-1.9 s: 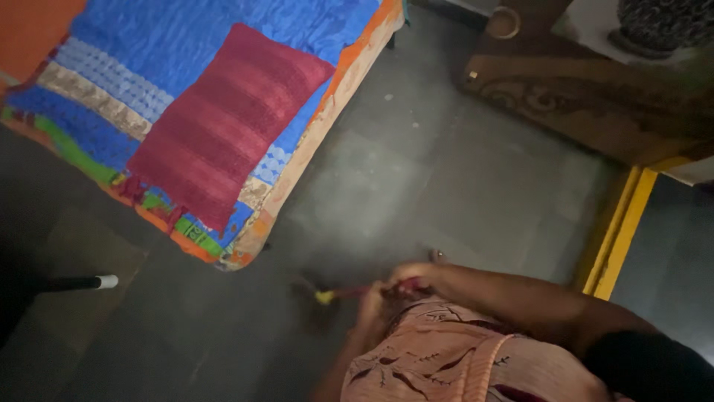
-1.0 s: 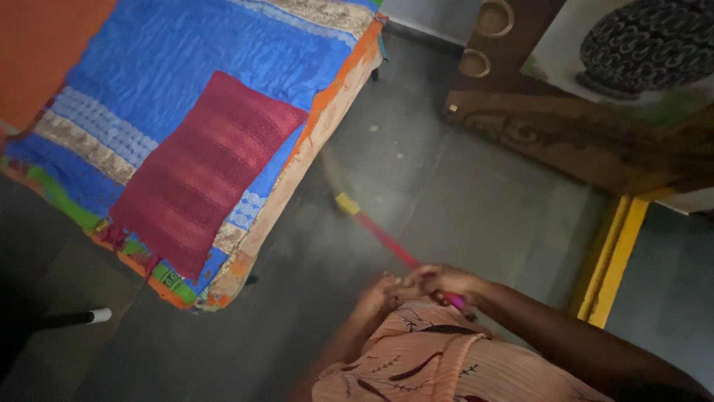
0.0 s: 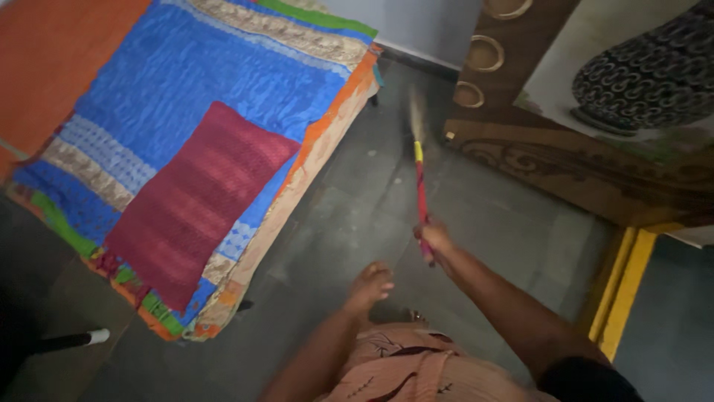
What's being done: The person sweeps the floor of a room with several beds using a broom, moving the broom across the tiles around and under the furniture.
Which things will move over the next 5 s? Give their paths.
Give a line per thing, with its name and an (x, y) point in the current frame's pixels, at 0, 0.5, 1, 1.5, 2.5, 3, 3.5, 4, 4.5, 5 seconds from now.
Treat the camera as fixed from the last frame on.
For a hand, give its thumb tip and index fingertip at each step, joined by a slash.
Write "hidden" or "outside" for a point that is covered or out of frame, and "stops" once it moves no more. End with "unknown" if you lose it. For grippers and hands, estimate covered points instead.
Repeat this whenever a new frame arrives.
broom with red handle: (421, 179) (398, 314) (478, 250) (315, 363) outside outside outside outside outside outside
left hand: (386, 273)/(385, 266) (443, 356)/(462, 351) outside/(472, 383) (347, 393)/outside outside outside outside outside outside outside
right hand: (417, 232)/(415, 222) (470, 337)/(457, 334) (483, 317)/(491, 297) (403, 398)/(390, 367) outside outside outside outside outside outside

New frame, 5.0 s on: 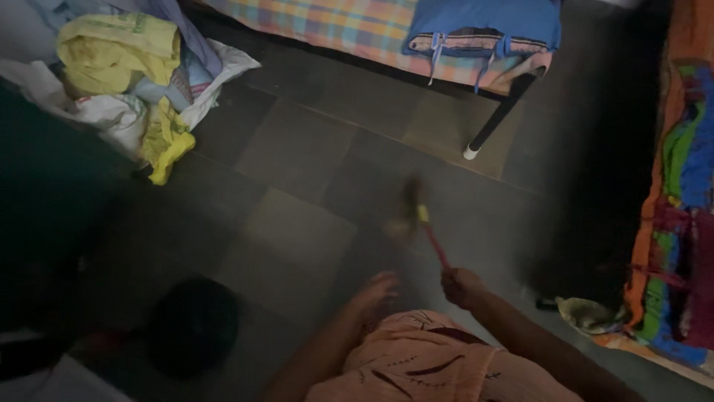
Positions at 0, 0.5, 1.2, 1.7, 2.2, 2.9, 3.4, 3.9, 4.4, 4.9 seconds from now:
broom with red handle: (432, 237) (328, 199) (263, 186) (371, 130) (318, 86) (242, 65) (377, 115) (334, 127) (390, 178) (455, 231)
left hand: (394, 280)/(396, 273) (345, 243)/(349, 242) (279, 204)/(289, 203) (323, 162)/(324, 163) (305, 128)/(311, 133) (233, 111)/(240, 114) (276, 125)/(281, 127) (314, 152)/(319, 155) (349, 177)/(352, 181) (394, 216)/(401, 219)
right hand: (444, 264)/(442, 268) (369, 258)/(366, 261) (294, 199)/(294, 207) (396, 165)/(388, 168) (314, 133)/(314, 137) (253, 96)/(249, 100) (366, 138)/(363, 140) (323, 179)/(318, 179) (376, 215)/(372, 217) (384, 254)/(391, 253)

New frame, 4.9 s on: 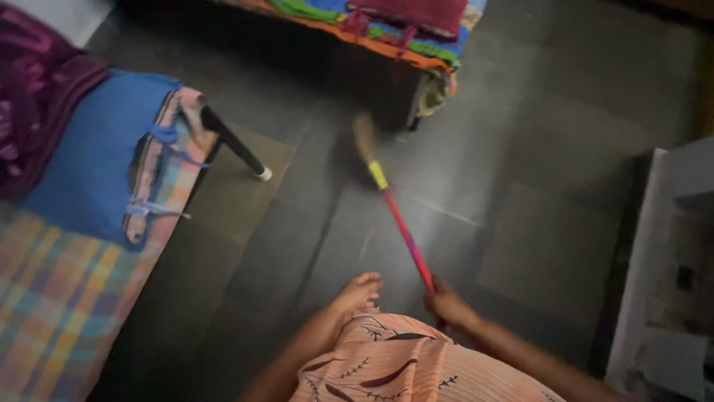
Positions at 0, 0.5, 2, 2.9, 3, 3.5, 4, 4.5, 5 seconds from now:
broom with red handle: (398, 218) (454, 207) (409, 127) (554, 145) (577, 121) (536, 31) (567, 23) (540, 13) (539, 25)
left hand: (382, 280)/(381, 272) (371, 232)/(394, 218) (400, 146)/(403, 149) (491, 111)/(494, 116) (505, 101)/(508, 107) (523, 85)/(526, 87) (542, 49)/(544, 58) (550, 39)/(553, 50) (559, 45)/(553, 54)
right hand: (424, 293)/(421, 285) (467, 257)/(469, 261) (444, 165)/(441, 166) (609, 185)/(613, 188) (613, 162)/(611, 170) (548, 90)/(550, 93) (580, 61)/(573, 68) (568, 51)/(563, 56) (557, 55)/(555, 59)

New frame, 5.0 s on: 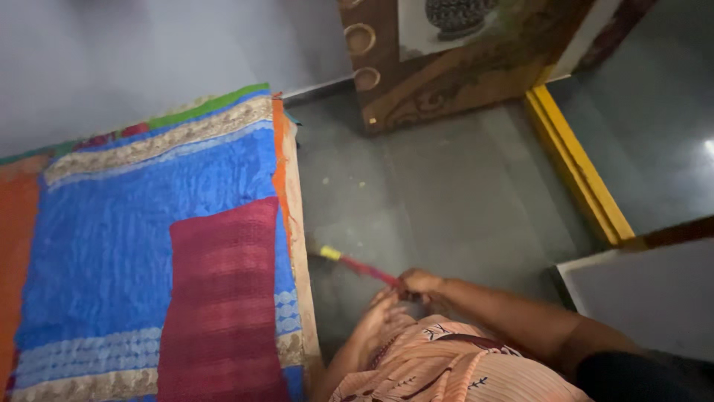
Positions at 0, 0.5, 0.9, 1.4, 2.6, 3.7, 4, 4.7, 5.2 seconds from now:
broom with red handle: (359, 267) (430, 232) (476, 211) (501, 103) (499, 257) (462, 111) (430, 111) (526, 104) (573, 59)
left hand: (392, 295)/(391, 287) (449, 287)/(444, 279) (476, 243)/(475, 239) (473, 173)/(471, 180) (465, 249)/(472, 260) (417, 139)/(414, 148) (402, 109)/(396, 122) (461, 114)/(459, 122) (542, 91)/(540, 102)
right hand: (397, 297)/(396, 296) (495, 292)/(482, 275) (532, 251)/(531, 252) (494, 176)/(497, 175) (485, 276)/(475, 272) (430, 140)/(425, 146) (395, 138)/(398, 140) (478, 132)/(474, 136) (538, 94)/(544, 97)

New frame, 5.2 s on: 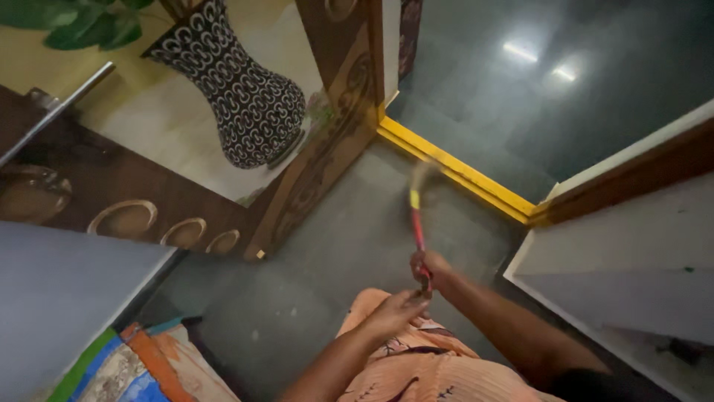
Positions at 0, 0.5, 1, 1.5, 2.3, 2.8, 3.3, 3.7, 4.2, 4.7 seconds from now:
broom with red handle: (418, 228) (444, 195) (392, 201) (374, 218) (333, 287) (381, 300) (359, 308) outside outside (215, 309)
left hand: (428, 304)/(429, 296) (427, 285)/(420, 275) (408, 263)/(403, 254) (402, 272)/(402, 264) (384, 340)/(386, 334) (393, 338)/(395, 329) (380, 394)/(380, 380) outside outside (300, 358)/(301, 349)
right hand: (413, 257)/(420, 261) (440, 230)/(439, 231) (424, 234)/(418, 234) (395, 242)/(405, 244) (369, 314)/(365, 300) (439, 291)/(430, 278) (413, 322)/(407, 311) outside outside (254, 320)/(258, 320)

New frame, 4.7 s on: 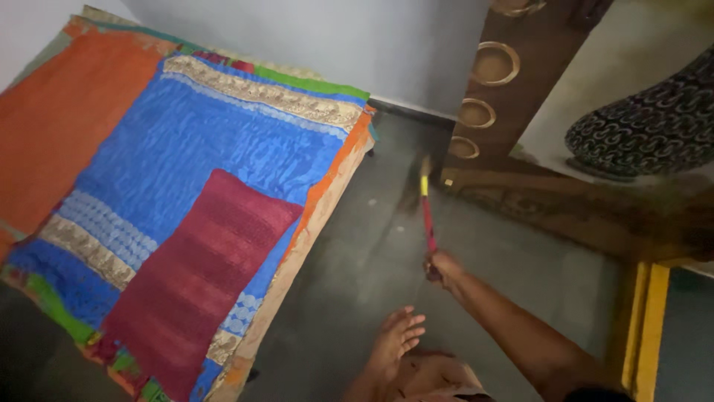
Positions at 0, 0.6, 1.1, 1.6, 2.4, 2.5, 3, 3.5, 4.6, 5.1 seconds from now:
broom with red handle: (427, 217) (413, 302) (489, 273) (368, 353) (400, 300) (405, 298) outside outside outside outside
left hand: (406, 317)/(409, 311) (449, 320)/(447, 320) (434, 329)/(440, 326) (402, 371)/(408, 368) outside outside outside outside outside outside
right hand: (423, 255)/(425, 259) (468, 332)/(462, 336) (527, 334)/(523, 317) (442, 362)/(432, 363) (414, 324)/(416, 330) (418, 333)/(419, 339) outside outside outside outside

